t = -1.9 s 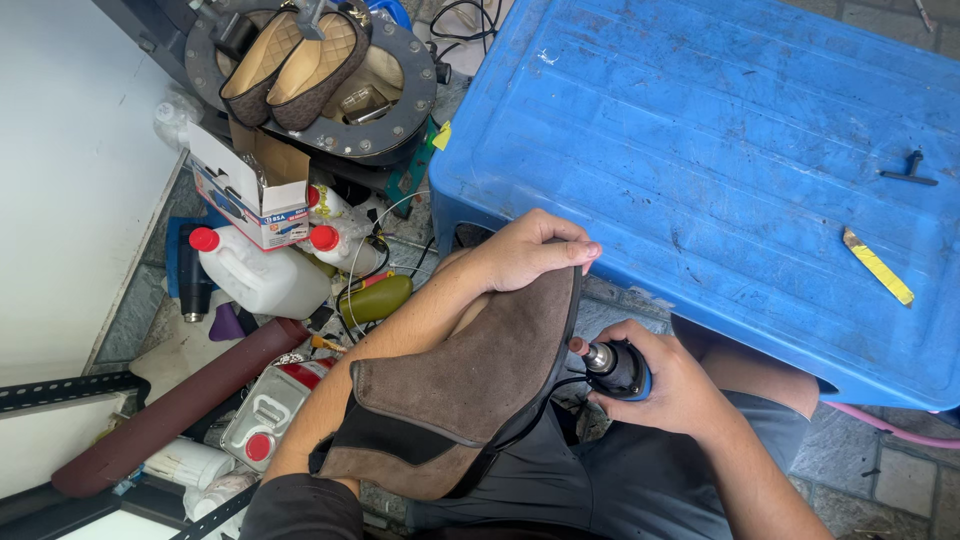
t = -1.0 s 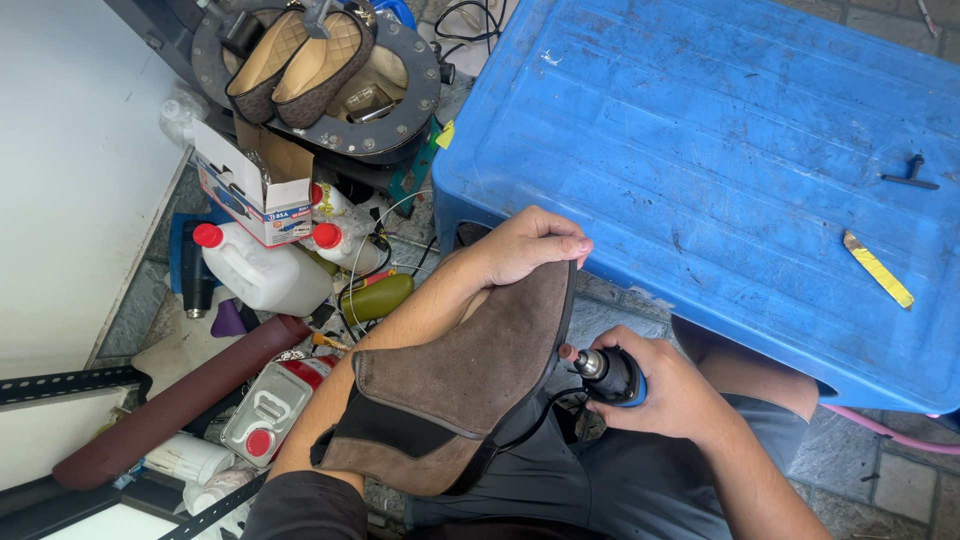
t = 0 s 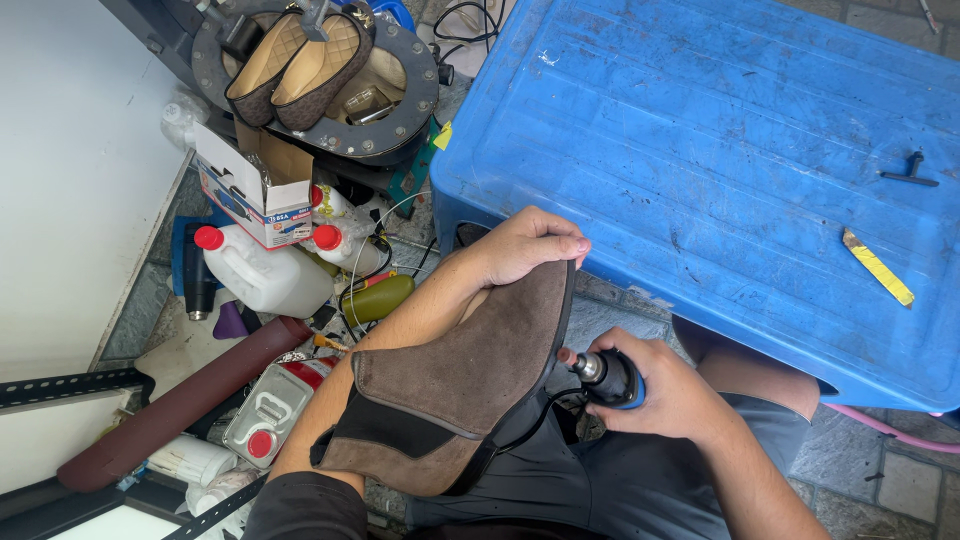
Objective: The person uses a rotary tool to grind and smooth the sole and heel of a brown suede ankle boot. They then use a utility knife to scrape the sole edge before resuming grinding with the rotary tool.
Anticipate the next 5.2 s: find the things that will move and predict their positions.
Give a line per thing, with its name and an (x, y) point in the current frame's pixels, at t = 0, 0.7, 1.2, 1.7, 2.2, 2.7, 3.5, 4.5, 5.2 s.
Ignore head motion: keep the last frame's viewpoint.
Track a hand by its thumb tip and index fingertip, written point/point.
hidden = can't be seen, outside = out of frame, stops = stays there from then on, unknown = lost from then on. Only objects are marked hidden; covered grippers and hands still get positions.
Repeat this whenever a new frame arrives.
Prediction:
black and blue rotary tool: (612, 378) (608, 378) (603, 381) (603, 402) (594, 398) (589, 405) (584, 406) (588, 400) (587, 395)
right hand: (593, 413)/(591, 358) (590, 414)/(588, 360) (580, 417)/(584, 364) (580, 434)/(579, 379) (572, 430)/(575, 379) (574, 436)/(572, 384) (569, 434)/(570, 385) (566, 428)/(570, 377) (563, 424)/(570, 373)

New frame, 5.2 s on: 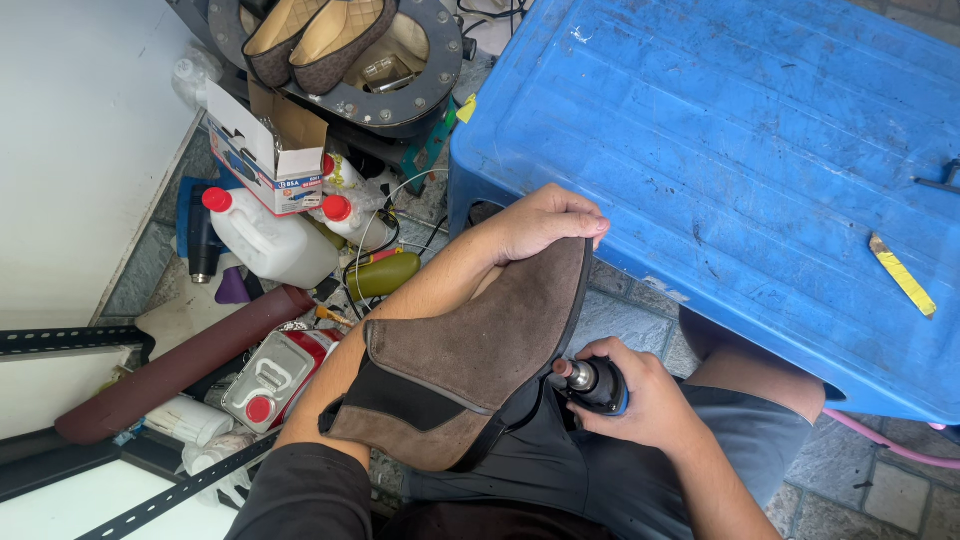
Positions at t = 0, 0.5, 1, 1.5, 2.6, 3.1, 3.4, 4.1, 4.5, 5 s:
brown suede ankle boot: (468, 357) (467, 358) (468, 360) (468, 360) (485, 377) (497, 424) (503, 411) (517, 411) (505, 390) (494, 389)
black and blue rotary tool: (598, 384) (593, 391) (608, 382) (593, 396) (677, 399) (720, 421) (710, 437) (679, 430) (695, 442) (651, 413)
left hand: (604, 225)/(595, 249) (603, 222)/(597, 247) (604, 223)/(594, 250) (605, 224)/(598, 248) (594, 199)/(605, 248) (624, 266)/(622, 317) (642, 281)/(617, 328) (670, 307)/(635, 350) (653, 269)/(623, 312) (644, 285)/(611, 324)
right hand: (572, 411)/(583, 361) (570, 417)/(578, 367) (584, 409)/(593, 359) (574, 422)/(579, 372) (639, 415)/(660, 364) (682, 441)/(704, 382) (676, 468)/(691, 405) (654, 461)/(661, 397) (669, 474)/(668, 414) (627, 434)/(645, 380)

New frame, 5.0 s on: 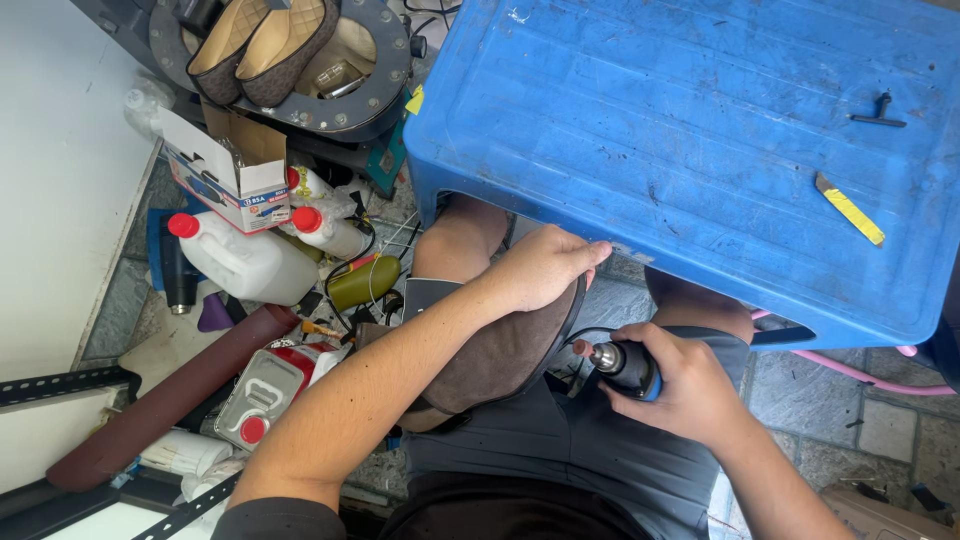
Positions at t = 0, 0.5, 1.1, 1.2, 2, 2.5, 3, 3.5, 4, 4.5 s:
right hand: (608, 390)/(619, 337) (600, 385)/(612, 334) (598, 385)/(609, 332) (596, 390)/(606, 339) (596, 389)/(606, 337) (601, 393)/(605, 344) (603, 389)/(603, 337) (601, 388)/(606, 338) (601, 385)/(607, 332) (597, 393)/(596, 340)

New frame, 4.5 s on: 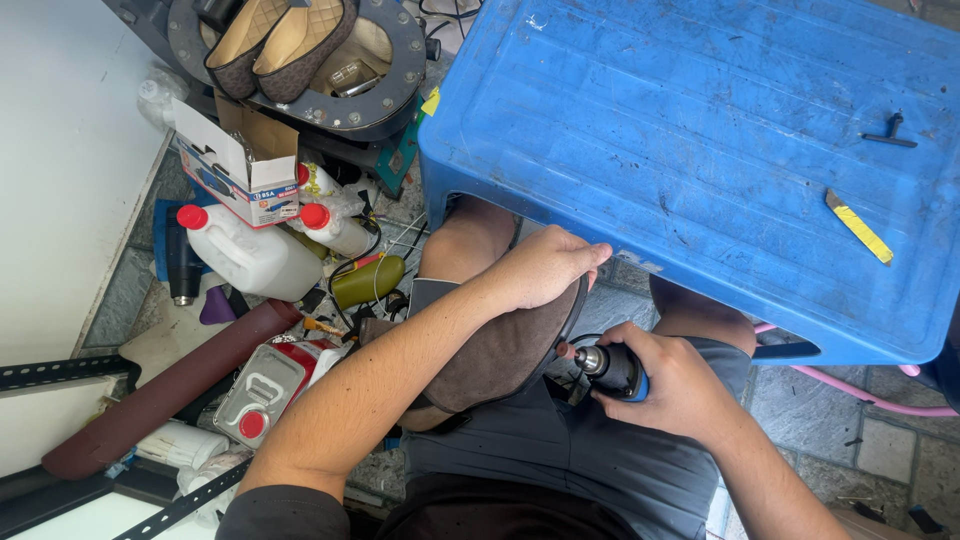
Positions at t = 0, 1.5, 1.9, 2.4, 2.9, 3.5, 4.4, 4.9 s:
brown suede ankle boot: (480, 361) (474, 376) (482, 383) stops
black and blue rotary tool: (615, 370) (655, 385) (651, 375) (645, 374) (629, 391) (625, 390) (638, 384) (635, 383)
left hand: (607, 250)/(584, 289) (567, 269)/(562, 303) (583, 281)/(572, 319) (583, 281)/(575, 321) (582, 277)/(582, 304) (580, 275)/(572, 316) (585, 274)/(582, 304) (584, 276)/(583, 305)
right hand: (601, 399)/(602, 346) (625, 409)/(644, 356) (626, 402)/(645, 347) (619, 402)/(637, 347) (612, 418)/(616, 363) (608, 418)/(614, 363) (616, 411)/(626, 355) (613, 411)/(626, 355)

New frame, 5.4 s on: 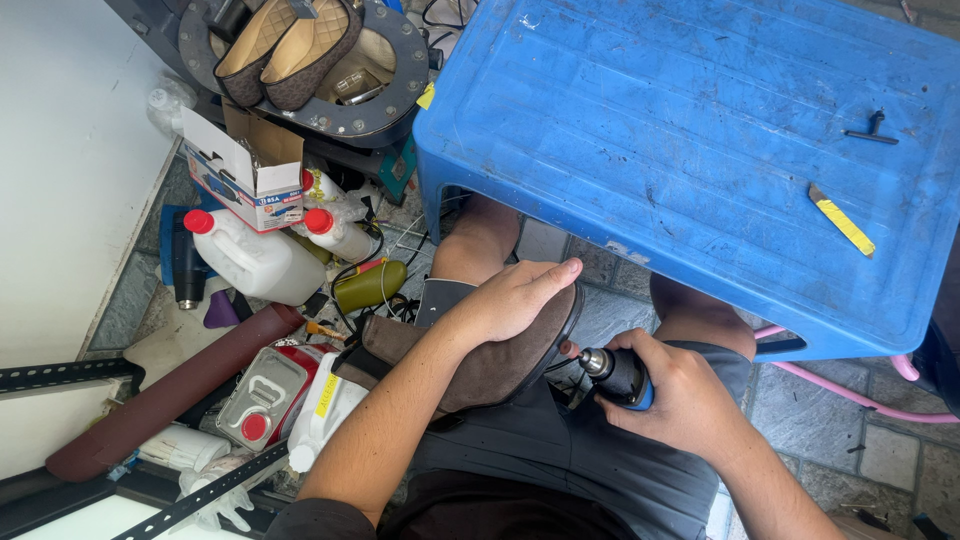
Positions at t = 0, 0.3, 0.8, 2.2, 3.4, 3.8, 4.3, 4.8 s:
left hand: (575, 261)/(579, 283) (573, 264)/(567, 306) (574, 262)/(571, 301) (572, 264)/(566, 305) (570, 262)/(575, 283) (572, 263)/(576, 283) (571, 262)/(570, 291) (574, 262)/(575, 295)

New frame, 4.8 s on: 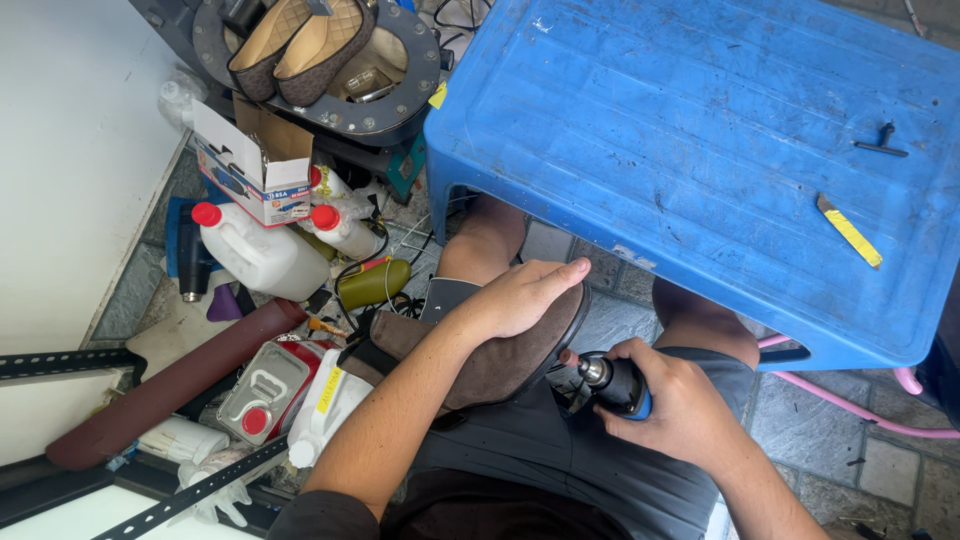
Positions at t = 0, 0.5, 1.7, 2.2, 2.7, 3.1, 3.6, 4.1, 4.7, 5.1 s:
brown suede ankle boot: (482, 361) (481, 362) (480, 360) (480, 361) (480, 361) (481, 362) (480, 360) (477, 360) (476, 337) (553, 338)
black and blue rotary tool: (618, 384) (616, 383) (610, 390) (612, 386) (622, 382) (611, 390) (605, 392) (611, 384) (685, 379) (669, 417)
left hand: (580, 264)/(580, 297) (580, 263)/(578, 297) (578, 258)/(580, 281) (578, 260)/(578, 291) (580, 261)/(580, 286) (578, 261)/(576, 291) (576, 260)/(574, 297) (577, 259)/(579, 279) (564, 241)/(567, 292) (616, 306)/(612, 320)
right hand: (598, 413)/(608, 360) (596, 414)/(609, 361) (595, 418)/(600, 363) (597, 416)/(603, 360) (600, 411)/(613, 357) (596, 419)/(599, 366) (592, 420)/(598, 371) (592, 415)/(603, 364) (649, 402)/(673, 342) (633, 444)/(649, 390)

